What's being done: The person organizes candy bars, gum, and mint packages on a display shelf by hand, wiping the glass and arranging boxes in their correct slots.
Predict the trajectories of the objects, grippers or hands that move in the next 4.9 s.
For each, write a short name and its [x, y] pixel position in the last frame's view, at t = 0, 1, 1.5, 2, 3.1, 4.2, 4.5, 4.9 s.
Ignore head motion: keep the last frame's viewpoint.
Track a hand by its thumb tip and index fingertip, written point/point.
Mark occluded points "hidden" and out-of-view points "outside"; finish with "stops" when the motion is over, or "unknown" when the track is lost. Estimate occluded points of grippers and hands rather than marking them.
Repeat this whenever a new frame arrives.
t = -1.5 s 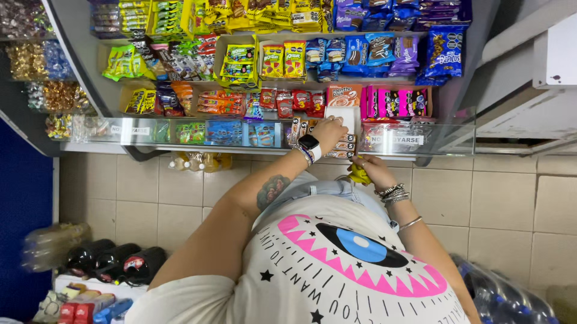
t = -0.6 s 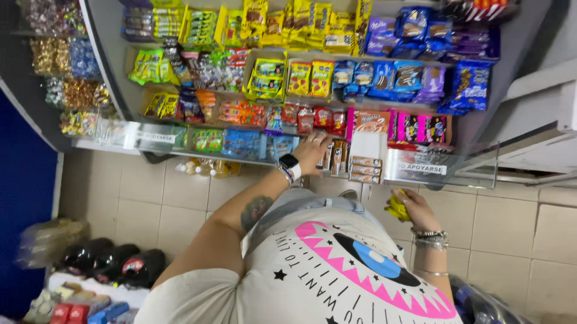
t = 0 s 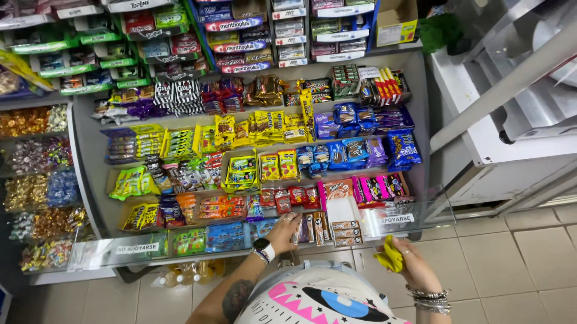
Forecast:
yellow cleaning cloth: [389, 257] [398, 237] [367, 258] [376, 255] [353, 254] [363, 254] stops
brown Menthoplus display box: [342, 214] [342, 214] [350, 207] [351, 206] [347, 201] [349, 210] stops
brown mint pack: [296, 229] [338, 210] [350, 213] stops
brown mint pack: hidden hidden hidden [328, 226] [329, 217] [347, 210] [350, 209] [355, 209]
left hand: [299, 250]/[301, 214] [332, 233]/[351, 200] [340, 211]/[348, 209] [334, 201]/[338, 198] [355, 257]/[368, 219] [354, 210]/[363, 207] [346, 205]/[346, 207] [349, 206]/[350, 205]
right hand: [393, 239]/[383, 241] [394, 233]/[392, 225] [356, 238]/[356, 247] [364, 235]/[367, 245] [345, 248]/[351, 237] [359, 234]/[358, 238] [357, 231]/[357, 240] [356, 230]/[356, 241]

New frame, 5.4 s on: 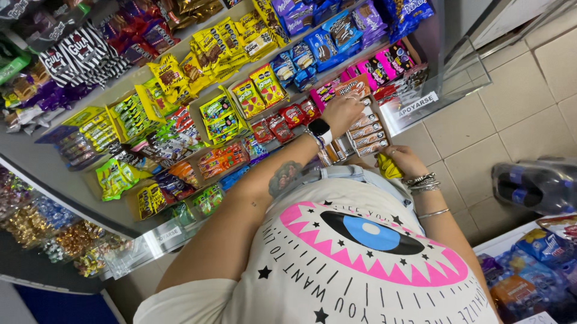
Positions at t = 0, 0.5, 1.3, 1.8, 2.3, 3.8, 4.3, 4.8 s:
yellow cleaning cloth: [388, 166] [397, 174] [349, 175] [408, 141] [398, 150] [391, 152] stops
brown mint pack: hidden [319, 155] [334, 161] [362, 114] [362, 113] stops
left hand: [362, 114]/[358, 110] [321, 158]/[314, 139] [345, 192]/[333, 138] [357, 124]/[385, 104] [356, 116]/[369, 110] [364, 115]/[362, 105] [358, 110]/[365, 103] [369, 143]/[371, 116]
right hand: [376, 149]/[375, 156] [376, 156]/[383, 169] [339, 183]/[344, 158] [392, 148]/[403, 125] [386, 161]/[390, 135] [378, 160]/[389, 132] stops

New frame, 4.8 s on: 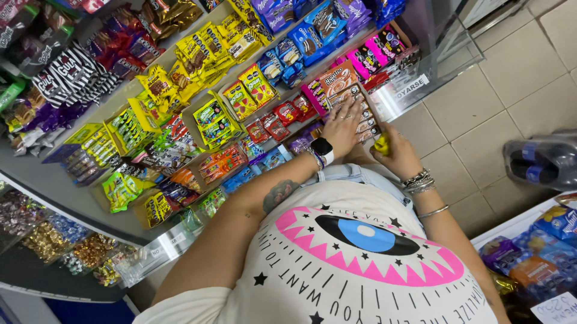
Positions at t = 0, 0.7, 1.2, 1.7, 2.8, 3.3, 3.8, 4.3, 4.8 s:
yellow cleaning cloth: [381, 144] [388, 143] [398, 152] [395, 155] [372, 153] [375, 152] [378, 152] [399, 149] outside
brown Menthoplus display box: [352, 103] [353, 104] [351, 101] [351, 101] [350, 108] [354, 109] [354, 106] [366, 99] outside
pair of brown mint packs: [332, 145] [332, 145] [329, 141] [359, 131] [360, 127] [363, 126] [361, 117] [371, 107] [371, 107]
left hand: [360, 135]/[360, 107] [334, 129]/[341, 107] [340, 157]/[322, 122] [357, 145]/[376, 112] [364, 125]/[362, 108] [347, 115]/[346, 98] [360, 131]/[361, 118] [318, 121]/[315, 117] [303, 131]/[303, 130]
right hand: [371, 152]/[381, 122] [377, 153]/[383, 114] [386, 160]/[391, 142] [377, 151]/[381, 146] [368, 137]/[369, 139] [370, 135]/[372, 138] [373, 134]/[376, 137] [394, 135]/[386, 128] outside

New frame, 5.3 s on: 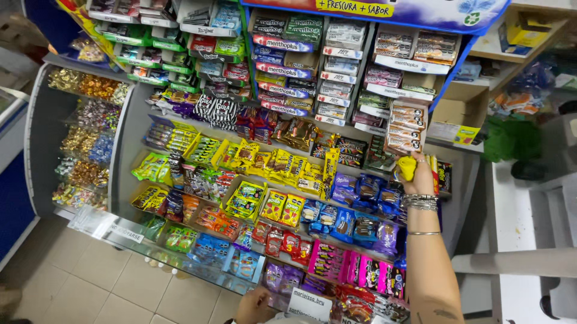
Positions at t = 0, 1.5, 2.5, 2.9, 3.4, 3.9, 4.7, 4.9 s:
yellow cleaning cloth: [407, 167] [417, 126] hidden hidden hidden hidden [305, 288] [307, 297]
brown Menthoplus display box: [407, 126] [414, 110] [409, 107] [409, 107] [409, 107] [409, 107] hidden hidden
pink Menthoplus display box: [369, 120] [369, 120] [367, 118] [369, 121] [364, 124] [326, 209] [271, 272] [271, 271]
left hand: [267, 297]/[270, 296] [266, 292]/[266, 293] [265, 289]/[267, 291] [267, 290]/[268, 292] [267, 282]/[270, 286] [305, 236]/[310, 229] [260, 272]/[261, 268] [268, 273]/[268, 263]
right hand: [412, 151]/[408, 148] [425, 111]/[436, 125] [359, 129]/[359, 130] [362, 125]/[362, 119] [361, 138]/[364, 142] [347, 245]/[346, 242] [303, 300]/[296, 300] [298, 302]/[298, 291]

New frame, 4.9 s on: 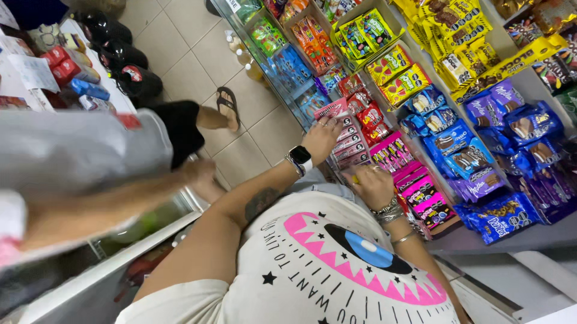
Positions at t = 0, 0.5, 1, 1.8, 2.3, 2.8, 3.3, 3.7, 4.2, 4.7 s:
yellow cleaning cloth: [357, 178] [360, 168] [359, 167] [326, 169] [317, 172] [322, 174] [318, 173] [317, 171] [265, 137] hidden
pink Menthoplus display box: [343, 135] [342, 140] [342, 138] [343, 132] [335, 137] [342, 138] [335, 136] [338, 131] [280, 84] [269, 53]
bunch of pink mint packs: [348, 144] [349, 145] [345, 145] [335, 146] [295, 80] [297, 77] [295, 68] [289, 69] [282, 67] [282, 67]
left hand: [335, 132]/[342, 123] [343, 165]/[343, 119] [341, 150]/[349, 121] [316, 161]/[341, 128] [289, 95]/[291, 57] [295, 88]/[289, 47] [294, 90]/[283, 40] [285, 75]/[277, 38] [234, 39]/[287, 67] [215, 42]/[234, 73]
right hand: [346, 176]/[353, 168] [349, 171]/[365, 154] [347, 170]/[360, 155] [325, 153]/[344, 150] [328, 153]/[342, 158] [337, 160]/[342, 166] [331, 159]/[335, 164] [331, 157]/[336, 162] [272, 112]/[275, 115] [281, 67]/[288, 56]

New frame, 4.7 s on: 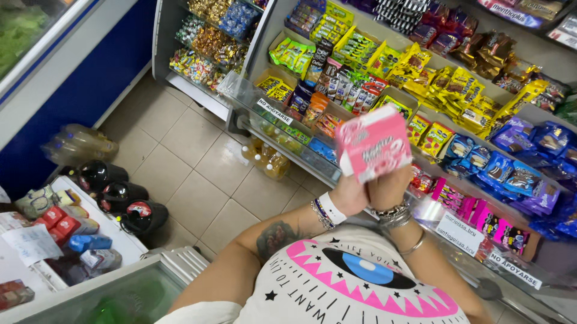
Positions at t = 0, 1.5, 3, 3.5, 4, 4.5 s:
yellow cleaning cloth: hidden [497, 197] [536, 241] [462, 254] [448, 245] [446, 250]
pink Menthoplus display box: [374, 144] [443, 216] [466, 232] [482, 212] [484, 215] [477, 227]
left hand: [351, 146]/[381, 164] [420, 247]/[444, 175] [451, 200]/[486, 206] [458, 155]/[501, 171] [484, 156]/[499, 199] [471, 185]/[491, 191]
right hand: [390, 151]/[392, 142] [499, 193]/[506, 189] [519, 237]/[540, 223] [462, 258]/[462, 234] [422, 237]/[437, 225] [478, 226]/[469, 208]

